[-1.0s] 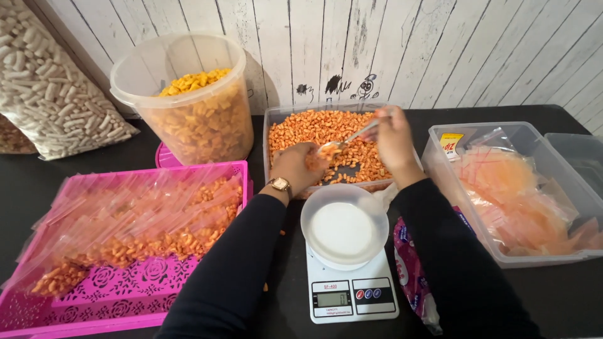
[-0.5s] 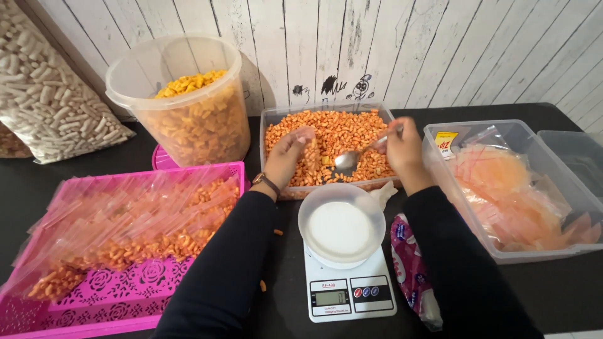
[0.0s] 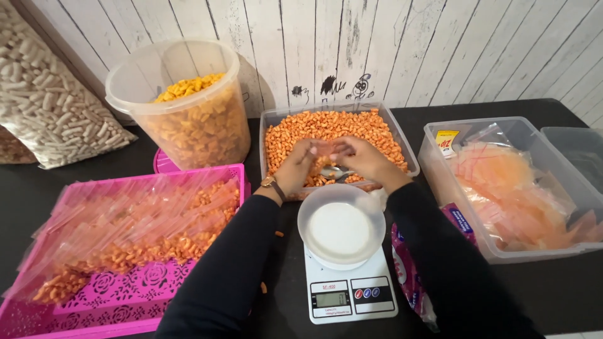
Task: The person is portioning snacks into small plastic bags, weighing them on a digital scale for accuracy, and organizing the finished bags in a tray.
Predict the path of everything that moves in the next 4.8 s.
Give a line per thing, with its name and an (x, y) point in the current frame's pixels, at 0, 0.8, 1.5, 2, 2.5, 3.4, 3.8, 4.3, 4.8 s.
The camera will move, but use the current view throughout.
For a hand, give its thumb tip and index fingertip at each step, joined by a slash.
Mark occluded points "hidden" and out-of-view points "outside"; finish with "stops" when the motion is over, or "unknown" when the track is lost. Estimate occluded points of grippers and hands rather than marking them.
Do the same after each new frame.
small clear plastic bag of orange snacks: (324, 157) (323, 156) (324, 157) (324, 156) (328, 158) (335, 200) (335, 200) (335, 197) (294, 227)
left hand: (315, 149)/(326, 144) (329, 169)/(320, 155) (326, 181)/(321, 155) (328, 161)/(321, 139) (320, 142)/(322, 144) (294, 179)/(288, 155) (305, 182)/(299, 158) (321, 187)/(315, 165) (283, 196)/(287, 195)
right hand: (331, 161)/(333, 142) (330, 154)/(331, 148) (331, 151)/(333, 144) (332, 155)/(330, 147) (338, 148)/(336, 142) (376, 168)/(383, 142) (376, 176)/(380, 151) (347, 183)/(350, 153) (299, 200)/(301, 198)

